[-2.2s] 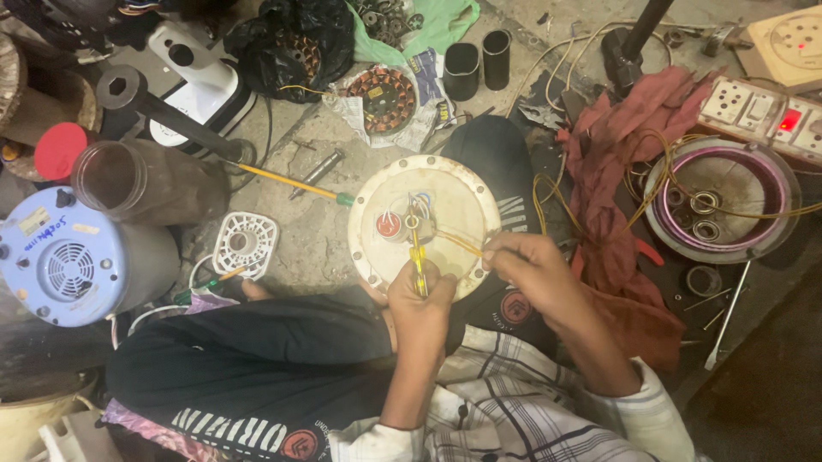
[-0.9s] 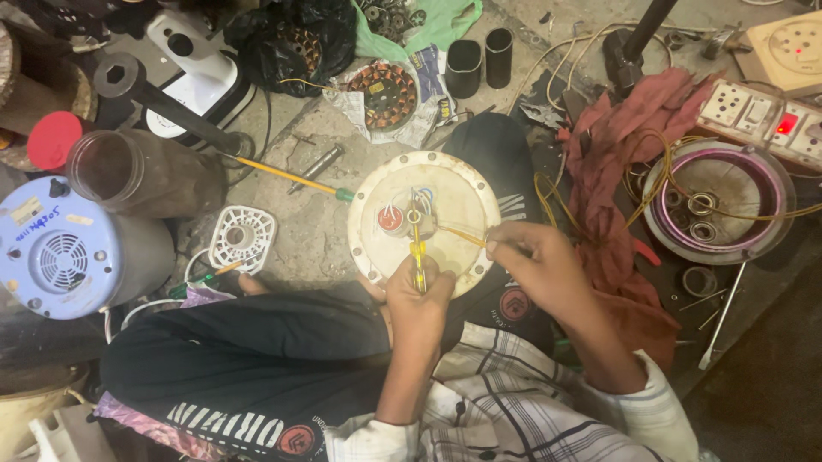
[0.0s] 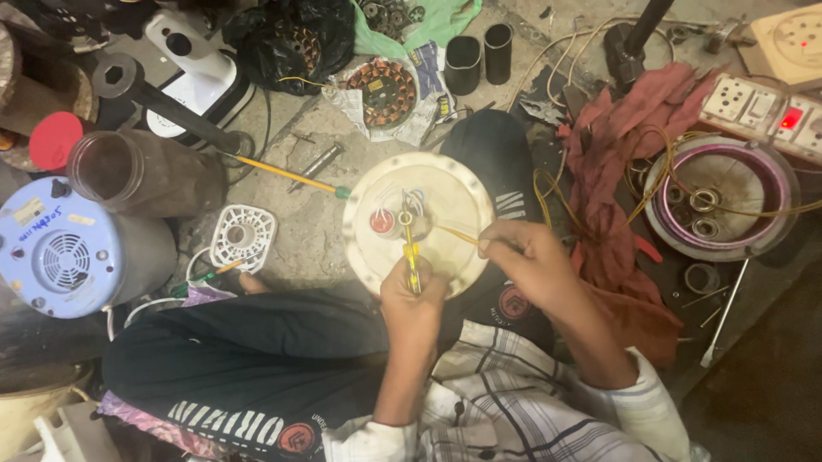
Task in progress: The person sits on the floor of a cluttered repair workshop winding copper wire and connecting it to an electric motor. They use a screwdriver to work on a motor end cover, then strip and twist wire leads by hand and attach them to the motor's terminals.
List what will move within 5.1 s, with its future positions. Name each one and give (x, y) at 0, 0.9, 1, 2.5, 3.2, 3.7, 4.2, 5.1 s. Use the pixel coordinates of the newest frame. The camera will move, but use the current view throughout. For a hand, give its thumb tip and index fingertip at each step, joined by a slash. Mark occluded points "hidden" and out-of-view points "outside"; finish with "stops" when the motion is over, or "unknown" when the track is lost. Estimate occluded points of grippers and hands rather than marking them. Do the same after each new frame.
yellow twin power wire: (467, 239) (466, 237) (466, 238) (469, 235) (470, 238) (467, 238) (455, 253) (451, 251)
right hand: (489, 249)/(480, 252) (485, 246)/(483, 245) (484, 247)/(481, 244) (490, 247)/(482, 249) (489, 246)/(488, 237) (487, 248)/(487, 238) (481, 265)/(473, 274) (469, 266)/(460, 270)

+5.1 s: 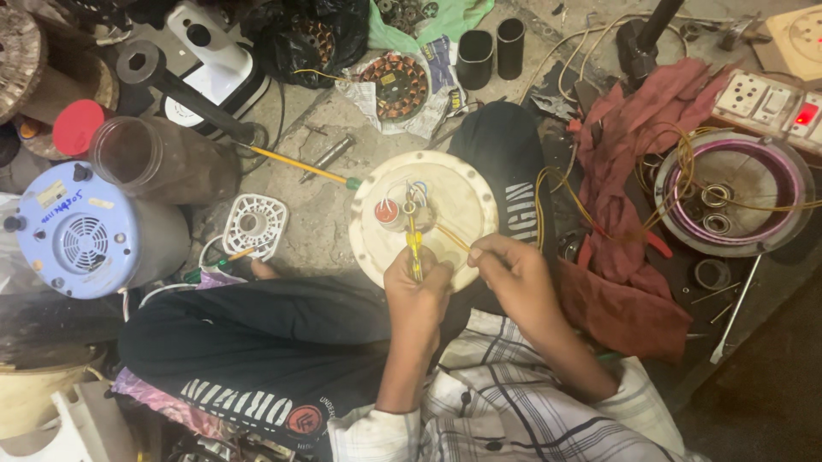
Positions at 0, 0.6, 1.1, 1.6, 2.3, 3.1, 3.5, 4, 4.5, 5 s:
cream ceiling fan motor: (423, 222) (412, 223) (412, 223) (412, 223) (399, 222) (410, 224) (412, 224) stops
small yellow screwdriver: (415, 249) (404, 248) (403, 249) (403, 248) (397, 248) (405, 246) (407, 244) (407, 245) (408, 245) (413, 241)
yellow twin power wire: (460, 243) (443, 250) (443, 251) (443, 250) (434, 241) (443, 240) stops
left hand: (449, 262)/(431, 269) (437, 260)/(424, 269) (436, 263)/(423, 273) (435, 263)/(422, 271) (430, 260)/(419, 269) (439, 260)/(425, 268) (440, 258)/(427, 266) (441, 256)/(426, 268) (442, 258)/(428, 267) (448, 254)/(434, 264)
right hand: (477, 258)/(468, 262) (457, 267)/(449, 266) (458, 265)/(449, 268) (458, 263)/(448, 268) (446, 256)/(438, 263) (456, 255)/(447, 262) (456, 257)/(450, 262) (452, 260)/(446, 263) (453, 260)/(447, 264) (457, 256)/(451, 258)

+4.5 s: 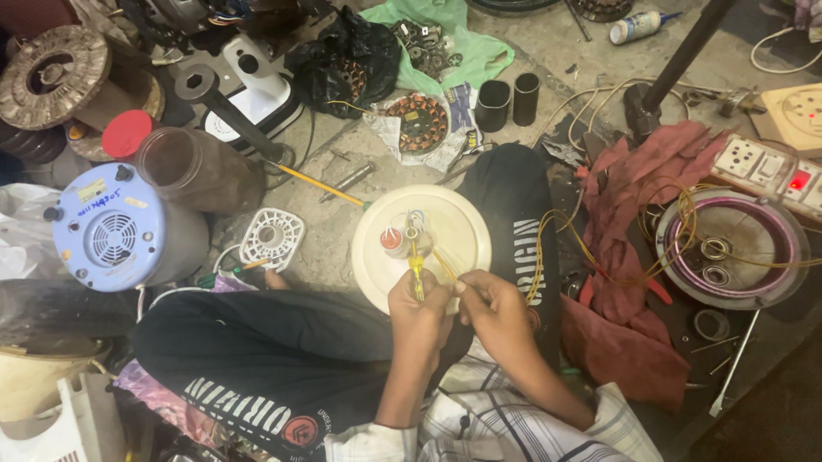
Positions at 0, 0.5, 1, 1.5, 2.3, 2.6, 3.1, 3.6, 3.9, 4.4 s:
cream ceiling fan motor: (421, 250) (426, 248) (428, 247) (428, 247) (466, 242) (466, 239) (464, 241) (455, 236) stops
small yellow screwdriver: (416, 269) (421, 266) (424, 262) (428, 260) (452, 266) (451, 263) (451, 265) (418, 320) (566, 245) (563, 220)
yellow twin power wire: (450, 269) (453, 270) (455, 265) (561, 228) (700, 214) (701, 211) (695, 211) (635, 205) (678, 199) (657, 176)
left hand: (447, 286)/(433, 292) (453, 282)/(439, 290) (460, 280)/(445, 280) (459, 277)/(449, 275) (477, 288)/(468, 288) (477, 287)/(468, 287) (478, 286)/(471, 283) (449, 310)/(443, 305) (593, 261)/(595, 244) (588, 234)/(582, 223)
right hand: (457, 289)/(451, 292) (462, 285)/(455, 287) (465, 281)/(460, 281) (517, 267)/(512, 270) (705, 242)/(696, 242) (710, 246)/(702, 246) (705, 247)/(699, 245) (622, 251)/(614, 243) (635, 243)/(623, 233) (722, 193)/(723, 190)

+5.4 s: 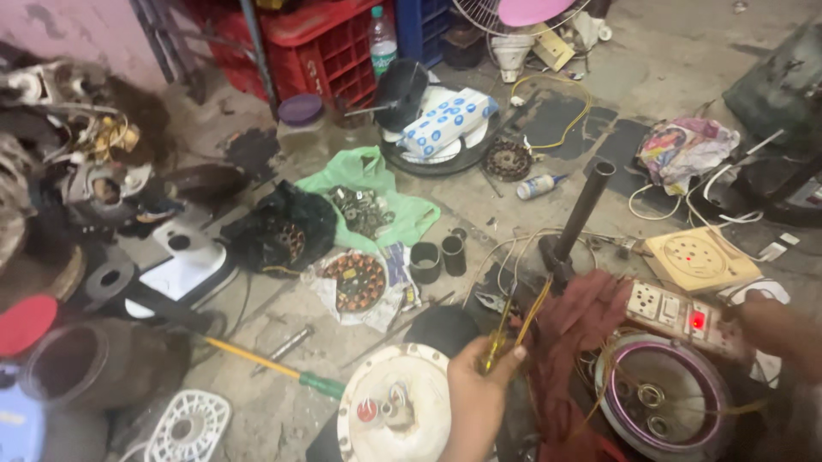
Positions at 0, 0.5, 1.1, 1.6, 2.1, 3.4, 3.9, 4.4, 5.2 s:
cream ceiling fan motor: (398, 408) (398, 408) (419, 406) (417, 410) (417, 412) (413, 411) (429, 381) (389, 376) (152, 269)
small yellow screwdriver: (495, 344) (488, 276) (298, 348) (353, 379) (363, 371) (347, 392) (373, 381) (349, 361) (33, 285)
yellow twin power wire: (532, 314) (516, 275) (439, 273) (382, 271) stops
left hand: (521, 351)/(517, 344) (501, 291)/(496, 283) (310, 331)/(317, 350) (362, 380)/(363, 365) (369, 383)/(371, 366) (376, 386)/(371, 375) (381, 356)/(381, 351) (368, 356)/(363, 354) (28, 253)/(48, 257)
right hand: (709, 322)/(685, 310) (533, 358)/(544, 330) (488, 363)/(499, 335) (465, 355)/(480, 332) (437, 401)/(422, 377) (472, 357)/(492, 356) (494, 277)/(518, 254) (437, 278)/(451, 264) (177, 206)/(170, 210)

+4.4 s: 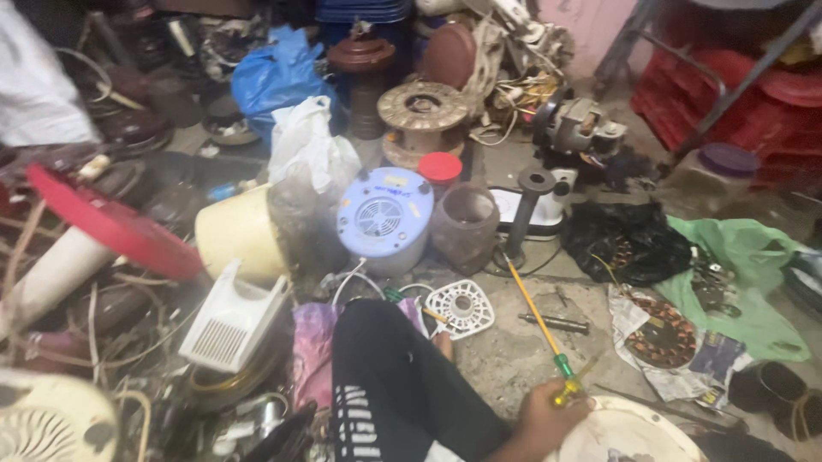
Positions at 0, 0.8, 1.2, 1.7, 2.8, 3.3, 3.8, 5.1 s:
cream ceiling fan motor: (625, 440) (541, 185) (535, 183) (535, 183) (529, 176) (533, 173) stops
small yellow screwdriver: (573, 386) (477, 148) (473, 144) (468, 140) (460, 177) (456, 174) (458, 175) (392, 183)
white table fan with exposed motor: (560, 184) (560, 184) (560, 184) (560, 184) (560, 184) (560, 184) (560, 184) (623, 176)
left hand: (598, 401)/(588, 394) (499, 129)/(492, 139) (491, 127)/(485, 139) (486, 125)/(483, 140) (480, 167)/(484, 173) (472, 164)/(479, 167) (473, 163)/(483, 168) (412, 182)/(416, 182)
right hand: (733, 415)/(755, 418) (590, 164)/(575, 163) (587, 155)/(570, 156) (587, 152)/(556, 159) (591, 158)/(566, 160) (604, 159)/(570, 147) (617, 159)/(574, 145) (635, 109)/(702, 84)

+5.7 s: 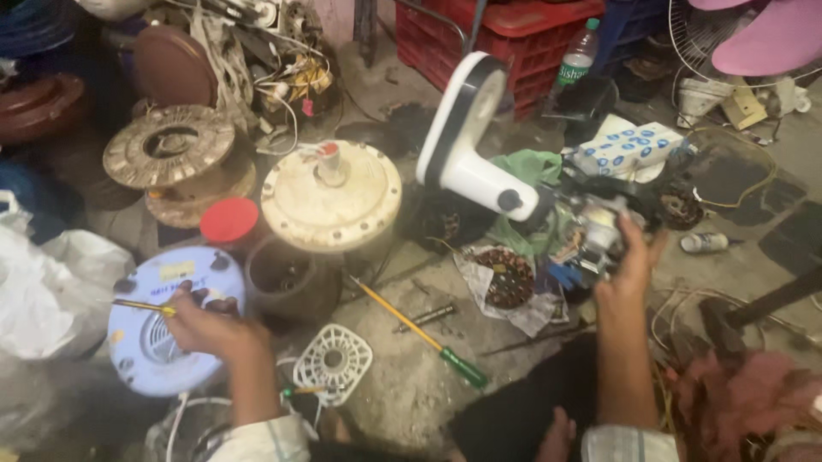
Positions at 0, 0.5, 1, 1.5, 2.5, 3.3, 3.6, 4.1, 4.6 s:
small yellow screwdriver: (152, 308) (343, 345) (281, 400) (321, 379) (333, 366) (595, 398) (591, 362) (534, 355) (480, 349)
white table fan with exposed motor: (520, 200) (588, 376) (488, 392) (491, 345) (452, 386) (469, 390) (457, 356) (476, 400) (455, 353)
left hand: (168, 287)/(173, 287) (361, 346)/(367, 335) (302, 388)/(300, 378) (336, 352)/(324, 354) (350, 346)/(346, 349) (463, 384)/(404, 281) (466, 352)/(383, 303) (440, 415)/(410, 309) (362, 410)/(372, 383)
right hand: (623, 207)/(663, 203) (704, 414)/(757, 377) (536, 362)/(530, 240) (518, 288)/(508, 203) (464, 402)/(423, 281) (608, 384)/(592, 368) (590, 385)/(577, 369) (512, 354)/(501, 324) (463, 331)/(480, 323)

